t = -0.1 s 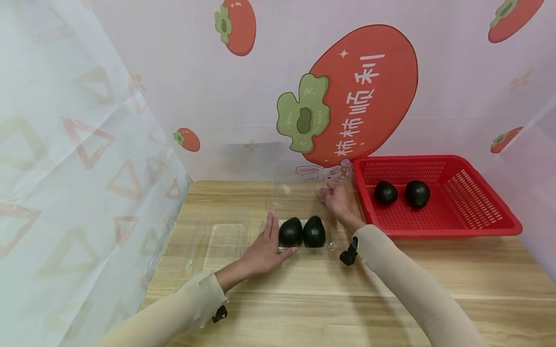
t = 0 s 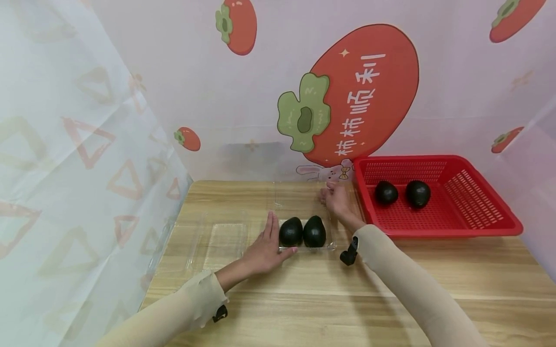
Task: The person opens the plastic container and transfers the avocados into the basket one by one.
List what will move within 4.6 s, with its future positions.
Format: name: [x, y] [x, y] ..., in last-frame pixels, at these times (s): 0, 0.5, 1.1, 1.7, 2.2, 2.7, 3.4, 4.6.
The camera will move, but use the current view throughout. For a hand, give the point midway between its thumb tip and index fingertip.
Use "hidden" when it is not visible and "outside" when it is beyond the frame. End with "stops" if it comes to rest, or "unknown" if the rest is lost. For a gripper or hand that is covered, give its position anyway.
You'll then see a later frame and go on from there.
right hand: [325, 186] [325, 190] [324, 187] [317, 189] [313, 202] [312, 221] [311, 230] [308, 235]

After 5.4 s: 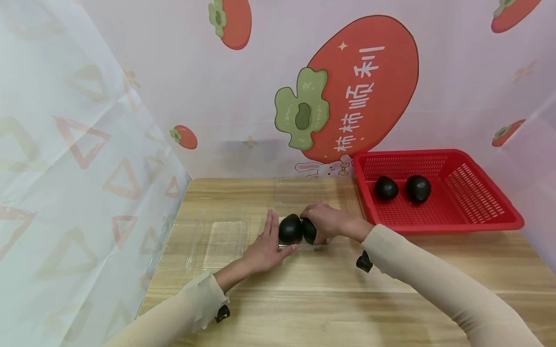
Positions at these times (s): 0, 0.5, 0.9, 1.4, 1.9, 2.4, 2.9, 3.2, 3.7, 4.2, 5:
dark avocado: [311, 229] [312, 228] [312, 227] [313, 224] [315, 220] [319, 214] [330, 203] [341, 197] [358, 190] [374, 185] [395, 186]
right hand: [306, 234] [306, 233] [306, 231] [308, 227] [309, 223] [312, 217] [322, 206] [333, 199] [352, 192] [370, 189] [394, 188]

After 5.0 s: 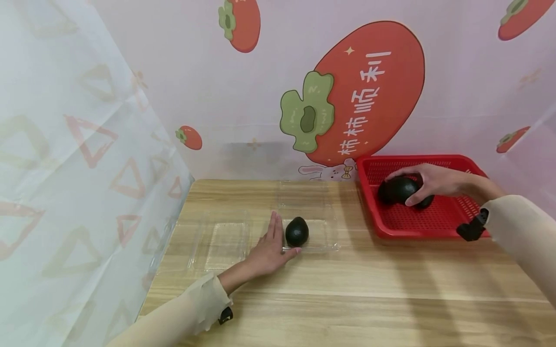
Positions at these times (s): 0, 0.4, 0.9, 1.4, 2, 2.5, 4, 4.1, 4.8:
dark avocado: [400, 190] [404, 193] [409, 199] [408, 206] [406, 215] [405, 216] [407, 221] stops
right hand: [398, 192] [402, 196] [405, 204] [405, 213] [403, 220] [402, 221] [404, 209] [402, 206] [393, 198]

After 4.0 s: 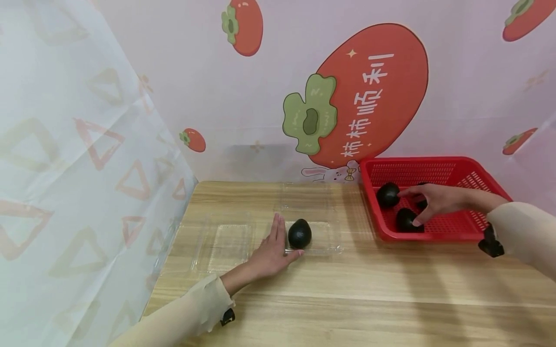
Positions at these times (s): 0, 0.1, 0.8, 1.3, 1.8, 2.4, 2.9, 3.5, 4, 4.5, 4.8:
right hand: [407, 211] [406, 209] [396, 201] [379, 199] [360, 201] [341, 210] [325, 221] [314, 226] [306, 229] [300, 229] [297, 231]

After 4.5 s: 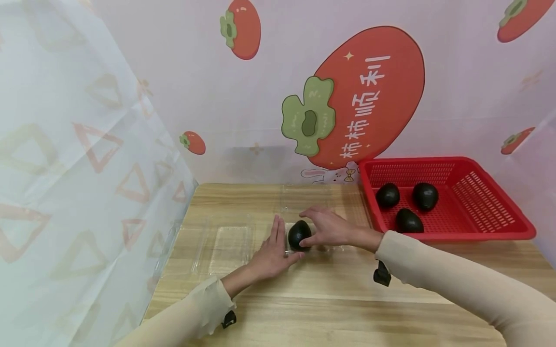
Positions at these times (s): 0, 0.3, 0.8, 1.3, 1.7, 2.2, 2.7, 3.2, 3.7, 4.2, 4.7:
dark avocado: [300, 236] [300, 236] [299, 236] [299, 236] [300, 235] [300, 235] [300, 234] [303, 233] [304, 231] [308, 231] [312, 229]

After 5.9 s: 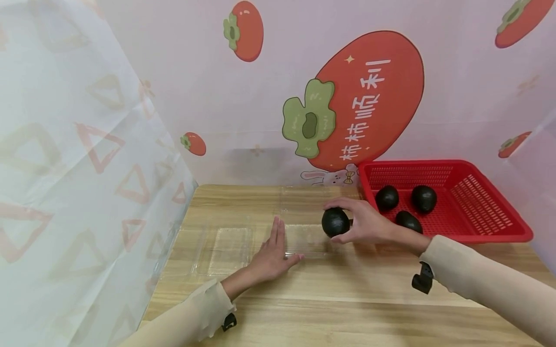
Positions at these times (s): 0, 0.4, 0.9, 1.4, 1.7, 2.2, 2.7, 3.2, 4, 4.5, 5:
dark avocado: [335, 222] [347, 218] [360, 211] [374, 205] [381, 202] [392, 201] [408, 199] [418, 198] [431, 205] [434, 214] [434, 219]
right hand: [328, 226] [339, 222] [353, 215] [366, 209] [374, 207] [387, 206] [402, 205] [415, 203] [428, 212] [431, 221] [431, 224]

